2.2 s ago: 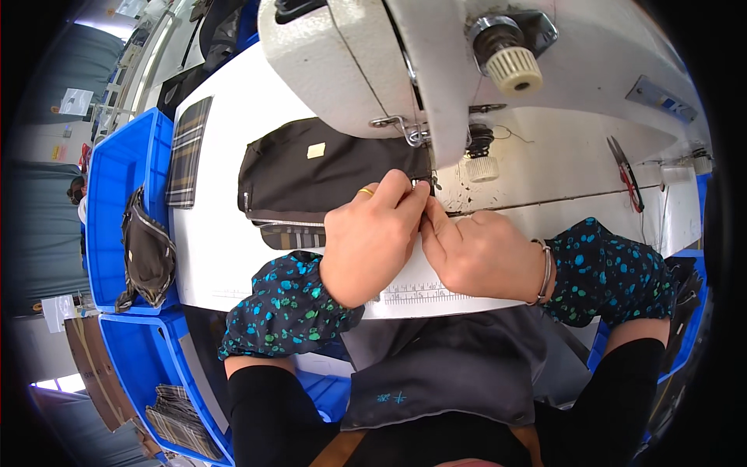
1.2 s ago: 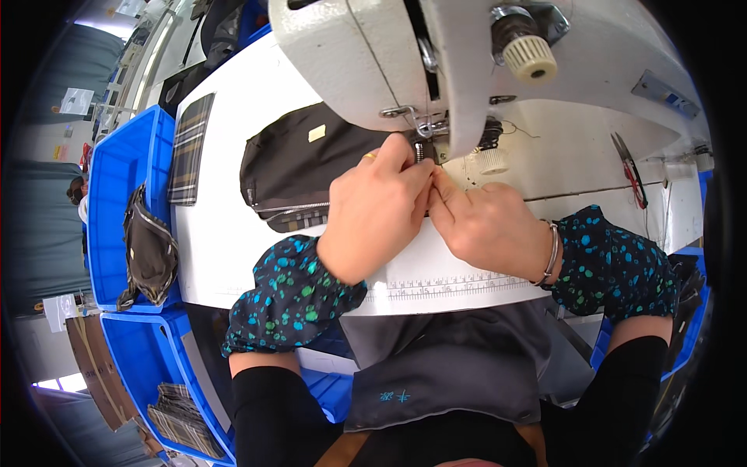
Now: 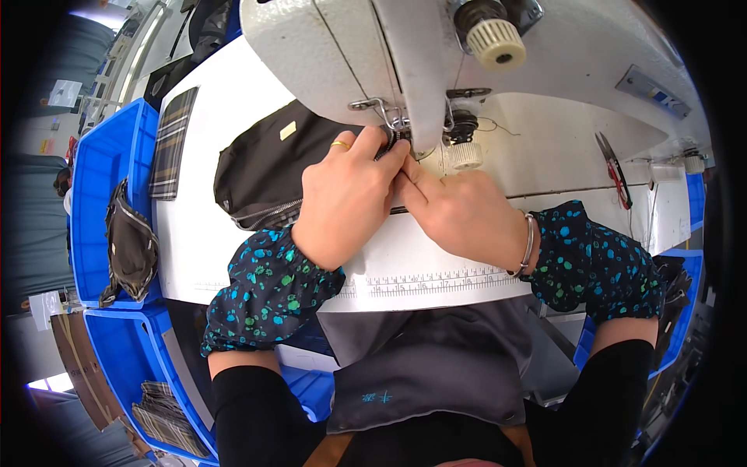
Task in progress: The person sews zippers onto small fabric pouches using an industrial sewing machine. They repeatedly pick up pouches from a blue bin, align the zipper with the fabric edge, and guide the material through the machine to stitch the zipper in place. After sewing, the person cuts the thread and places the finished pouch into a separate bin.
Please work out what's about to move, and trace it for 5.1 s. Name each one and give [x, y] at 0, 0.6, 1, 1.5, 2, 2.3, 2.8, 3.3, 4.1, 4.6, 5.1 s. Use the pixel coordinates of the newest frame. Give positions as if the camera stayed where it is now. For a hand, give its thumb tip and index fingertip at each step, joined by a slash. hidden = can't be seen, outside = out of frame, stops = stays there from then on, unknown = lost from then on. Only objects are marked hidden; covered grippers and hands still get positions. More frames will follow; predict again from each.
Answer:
dark fabric zipper pouch with yellow sticker: [298, 161] [306, 179] [306, 186] [312, 199] [334, 220] [344, 235] [344, 233] [353, 238] [353, 231] [344, 206] [353, 194]
left hand: [385, 180]/[399, 149] [390, 174]/[393, 155] [382, 173]/[387, 155] [378, 179]/[396, 150] [382, 161]/[380, 147] [374, 185]/[358, 182] [374, 187]/[397, 166] [386, 177]/[404, 157] [384, 236]/[413, 216] [377, 188]/[407, 170] [374, 174]/[382, 146]
right hand: [421, 202]/[408, 175] [424, 195]/[418, 178] [421, 205]/[410, 183] [419, 201]/[412, 183] [424, 195]/[428, 188] [423, 196]/[428, 190] [420, 262]/[412, 235] [429, 242]/[436, 229] [431, 290]/[425, 257] [419, 240]/[423, 220] [415, 206]/[420, 195]

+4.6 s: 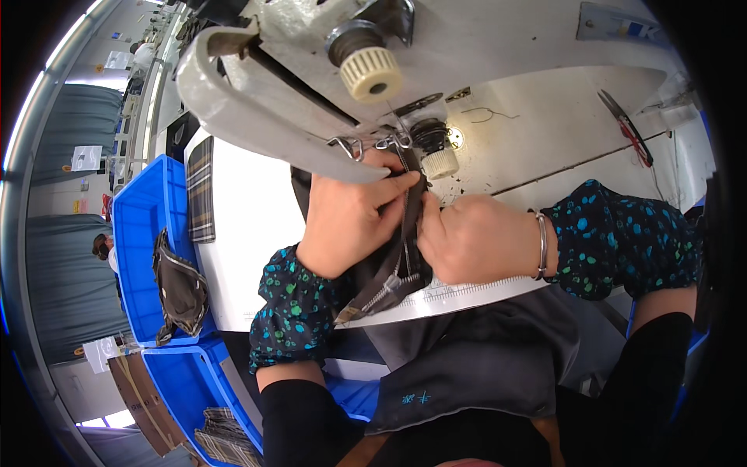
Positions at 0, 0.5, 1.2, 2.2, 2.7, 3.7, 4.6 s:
dark fabric zipper pouch with yellow sticker: [364, 224] [369, 212] [371, 204] [359, 202] [364, 202] [360, 174] [350, 158]
left hand: [393, 200]/[416, 178] [387, 188]/[388, 160] [341, 198]/[338, 190] [396, 271]/[418, 240] [414, 260]/[427, 240] [417, 221]/[425, 208] [404, 211]/[416, 187]
right hand: [443, 244]/[443, 223] [429, 212]/[432, 201] [442, 261]/[454, 252] [455, 260]/[461, 250] [468, 274]/[457, 243] [455, 253]/[447, 230] [452, 235]/[433, 215]

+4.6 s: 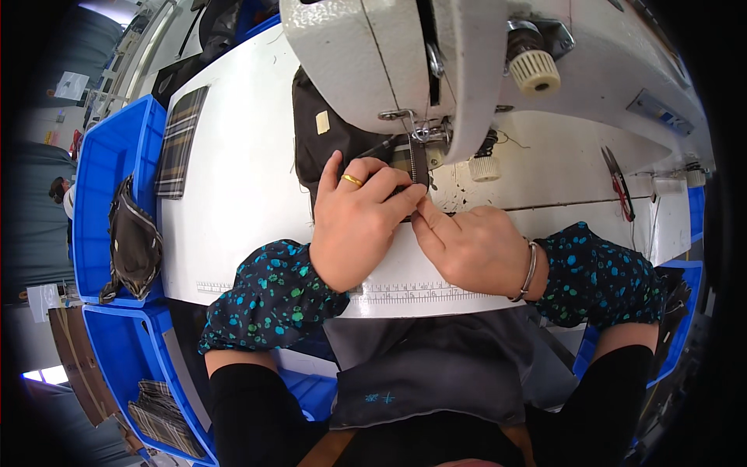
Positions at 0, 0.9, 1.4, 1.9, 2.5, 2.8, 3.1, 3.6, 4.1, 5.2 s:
dark fabric zipper pouch with yellow sticker: [356, 142] [352, 131] [335, 150] [330, 161] [329, 165] [327, 167] [325, 167] [326, 178] [329, 186] [325, 185]
left hand: [396, 208]/[415, 187] [397, 196]/[414, 169] [406, 192]/[413, 154] [404, 199]/[408, 160] [393, 186]/[393, 165] [388, 204]/[409, 165] [385, 202]/[410, 162] [393, 201]/[409, 152] [388, 208]/[410, 175] [408, 189]/[418, 157]
right hand: [438, 242]/[425, 218] [433, 222]/[426, 200] [437, 202]/[435, 194] [435, 204]/[441, 200] [425, 227]/[415, 204] [419, 224]/[416, 204] [419, 227]/[418, 212] [431, 215]/[416, 195] [430, 241]/[421, 218] [440, 225]/[429, 199]

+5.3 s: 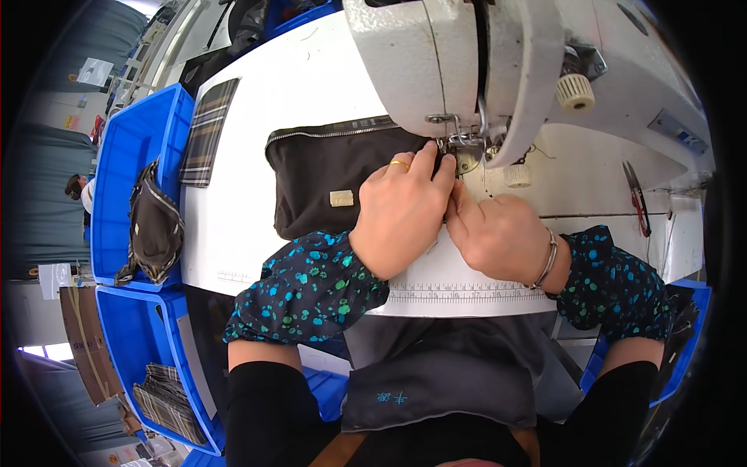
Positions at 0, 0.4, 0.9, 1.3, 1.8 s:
left hand: [437, 188]/[448, 158] [435, 190]/[441, 155] [423, 208]/[442, 185] [424, 213]/[446, 188] [436, 198]/[446, 177]
right hand: [466, 228]/[458, 201] [464, 222]/[455, 195] [465, 225]/[459, 201] [462, 246]/[456, 220] [460, 238]/[456, 211]

